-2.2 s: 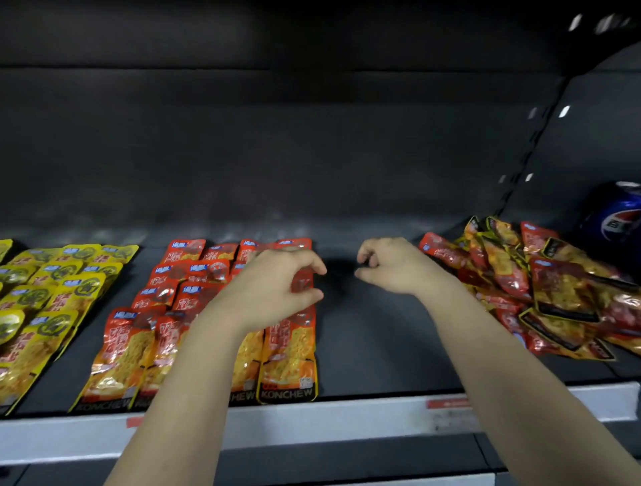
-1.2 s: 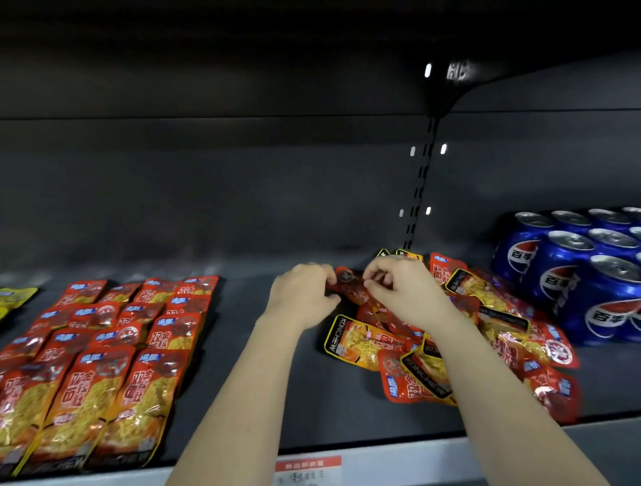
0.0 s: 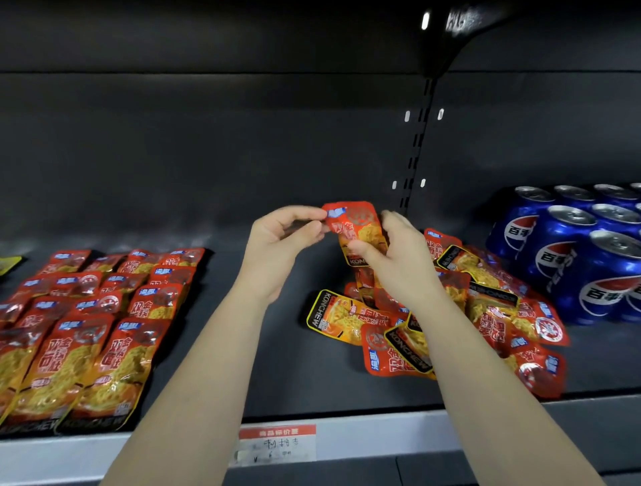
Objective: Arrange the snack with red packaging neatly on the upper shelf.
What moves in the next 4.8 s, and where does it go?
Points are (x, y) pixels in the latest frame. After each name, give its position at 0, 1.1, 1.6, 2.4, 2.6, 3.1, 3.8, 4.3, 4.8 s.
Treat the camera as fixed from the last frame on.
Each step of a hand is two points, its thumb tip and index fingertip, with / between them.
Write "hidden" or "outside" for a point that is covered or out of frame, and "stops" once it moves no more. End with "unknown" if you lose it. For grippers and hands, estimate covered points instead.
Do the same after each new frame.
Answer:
red Konchew snack packet: (356, 233) (366, 229) (324, 219) (203, 271) (202, 276) (193, 276) (188, 277) (190, 252) (190, 252)
red Konchew snack packet: (346, 319) (291, 241) (241, 217) (167, 226) (166, 225) (167, 227) (168, 228) (155, 234) (191, 297)
left hand: (318, 227)/(327, 214) (272, 238)/(292, 235) (246, 215)/(240, 201) (159, 238)/(171, 198) (157, 238)/(168, 197) (161, 240)/(171, 199) (173, 243)/(177, 208) (172, 232)/(164, 205) (205, 294)/(215, 251)
right hand: (351, 239)/(366, 230) (359, 233)/(375, 226) (324, 215)/(336, 208) (220, 267)/(234, 252) (224, 275)/(244, 247) (220, 269)/(231, 248) (220, 267)/(234, 255) (245, 262)/(252, 257) (261, 267)/(260, 260)

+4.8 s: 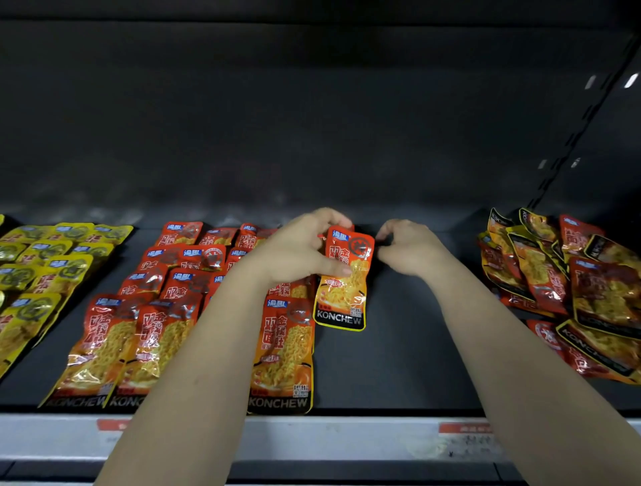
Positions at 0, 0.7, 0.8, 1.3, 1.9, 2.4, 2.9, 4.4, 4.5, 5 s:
red Konchew snack packet: (605, 296) (605, 296) (605, 296) (605, 296) (605, 296) (605, 296) (605, 296) (519, 260) (508, 246) (483, 229)
left hand: (352, 275)/(352, 229) (343, 274)/(343, 233) (340, 273)/(342, 231) (339, 269)/(344, 221) (310, 227)/(311, 207) (338, 239)/(339, 227) (402, 243)/(406, 228) (570, 259)/(554, 241) (553, 242)/(538, 225) (515, 221)/(489, 187)
right hand: (380, 248)/(376, 241) (375, 250)/(374, 241) (374, 250)/(374, 241) (374, 249)/(375, 240) (373, 250)/(373, 242) (408, 249)/(406, 240) (480, 247)/(473, 240) (550, 210)/(556, 182) (564, 190)/(558, 182) (535, 296)/(512, 240)

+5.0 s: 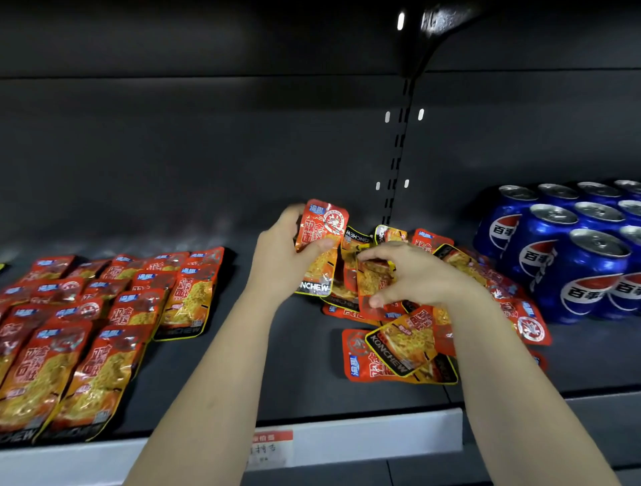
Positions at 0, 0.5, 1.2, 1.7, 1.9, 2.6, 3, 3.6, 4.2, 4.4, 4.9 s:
red Konchew snack packet: (319, 248) (309, 242) (305, 246) (251, 242) (207, 237) (154, 240) (160, 245) (158, 244) (113, 234) (146, 282) (161, 346)
red Konchew snack packet: (375, 286) (376, 288) (393, 196) (315, 229) (272, 249) (192, 312) (188, 317) (183, 320) (189, 288) stops
left hand: (332, 240)/(314, 210) (319, 234)/(298, 203) (313, 236)/(294, 208) (244, 244)/(242, 198) (193, 234)/(198, 187) (138, 240)/(140, 199) (147, 245)/(148, 203) (147, 244)/(146, 201) (120, 227)/(110, 207) (156, 277)/(144, 240) (171, 338)/(180, 302)
right hand: (366, 306)/(356, 255) (370, 270)/(372, 259) (386, 207)/(384, 195) (308, 231)/(310, 230) (259, 259)/(265, 239) (191, 299)/(202, 282) (184, 306)/(197, 286) (182, 310)/(194, 287) (217, 272)/(225, 259) (237, 272)/(241, 255) (244, 279)/(242, 272)

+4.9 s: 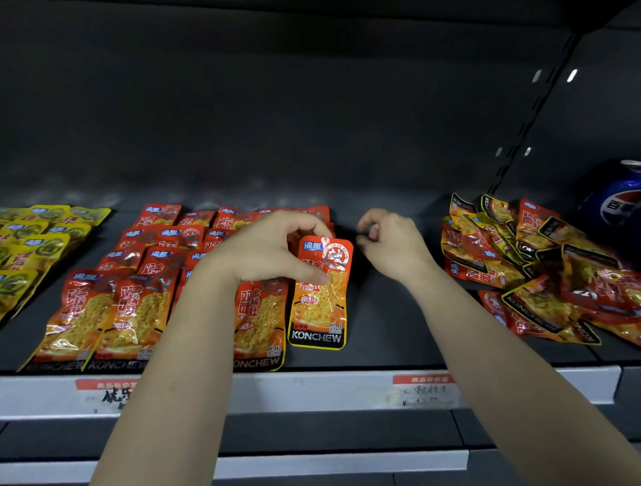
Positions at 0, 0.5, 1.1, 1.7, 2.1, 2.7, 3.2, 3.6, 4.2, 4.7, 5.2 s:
red Konchew snack packet: hidden hidden hidden hidden hidden (517, 209) (528, 184) (540, 182) (527, 179) (419, 195) (369, 219)
red Konchew snack packet: (469, 251) (469, 251) (469, 251) (469, 251) (469, 251) (469, 251) (469, 251) (467, 246) (425, 218) (345, 195) (307, 190)
left hand: (332, 284)/(333, 251) (326, 291)/(325, 254) (318, 287)/(319, 243) (346, 219)/(348, 207) (437, 224)/(440, 214) (469, 227)/(474, 208) (456, 183)/(443, 186) (465, 243)/(436, 209) (406, 210)/(408, 208) (321, 184)/(322, 175) (285, 187)/(286, 175)
right hand: (360, 238)/(358, 231) (361, 241)/(359, 238) (361, 241)/(359, 239) (375, 232)/(371, 228) (463, 217)/(459, 215) (505, 223)/(480, 184) (510, 186)/(513, 183) (519, 183)/(523, 183) (515, 172)/(511, 171) (409, 188)/(407, 184) (370, 222)/(368, 217)

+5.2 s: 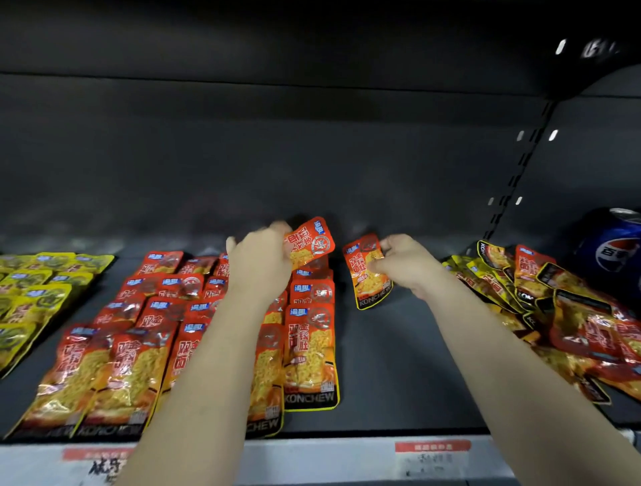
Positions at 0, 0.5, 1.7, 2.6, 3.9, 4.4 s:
red Konchew snack packet: (367, 272) (350, 280) hidden (350, 258) stops
red Konchew snack packet: (306, 243) (305, 237) (360, 285) (357, 298) (359, 303) (356, 292)
left hand: (284, 238)/(286, 225) (280, 234)/(283, 220) (361, 282)/(345, 287) (359, 296)/(339, 281) (374, 295)/(356, 271) (444, 286)/(434, 276)
right hand: (368, 269)/(366, 264) (345, 280)/(363, 259) (396, 253)/(397, 246) (391, 255)/(394, 247) (388, 261)/(388, 253) (459, 262)/(459, 254)

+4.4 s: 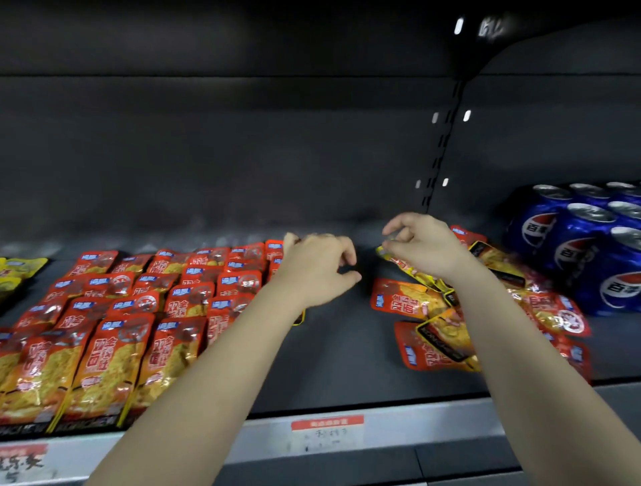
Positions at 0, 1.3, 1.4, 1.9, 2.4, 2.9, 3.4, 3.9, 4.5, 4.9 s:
red Konchew snack packet: (410, 299) (429, 236) (430, 236) (433, 239) (425, 239) (328, 268) (289, 306) (279, 317) (277, 322) (281, 307)
red Konchew snack packet: (428, 350) (436, 355) (434, 344) (376, 280) (323, 213) (248, 221) (230, 234) (235, 235) (238, 243) (271, 310)
left hand: (362, 269)/(355, 261) (403, 348)/(409, 299) (395, 331)/(404, 288) (369, 274)/(357, 257) (332, 227)/(294, 212) (252, 211)/(245, 201) (236, 222)/(229, 214) (242, 223)/(234, 215) (243, 229)/(234, 217) (271, 291)/(273, 264)
right hand: (383, 245)/(384, 238) (420, 231)/(427, 226) (420, 231)/(429, 226) (423, 232)/(428, 226) (421, 229)/(420, 226) (326, 257)/(325, 250) (293, 293)/(302, 271) (284, 306)/(299, 279) (286, 300)/(311, 278) (339, 269)/(347, 271)

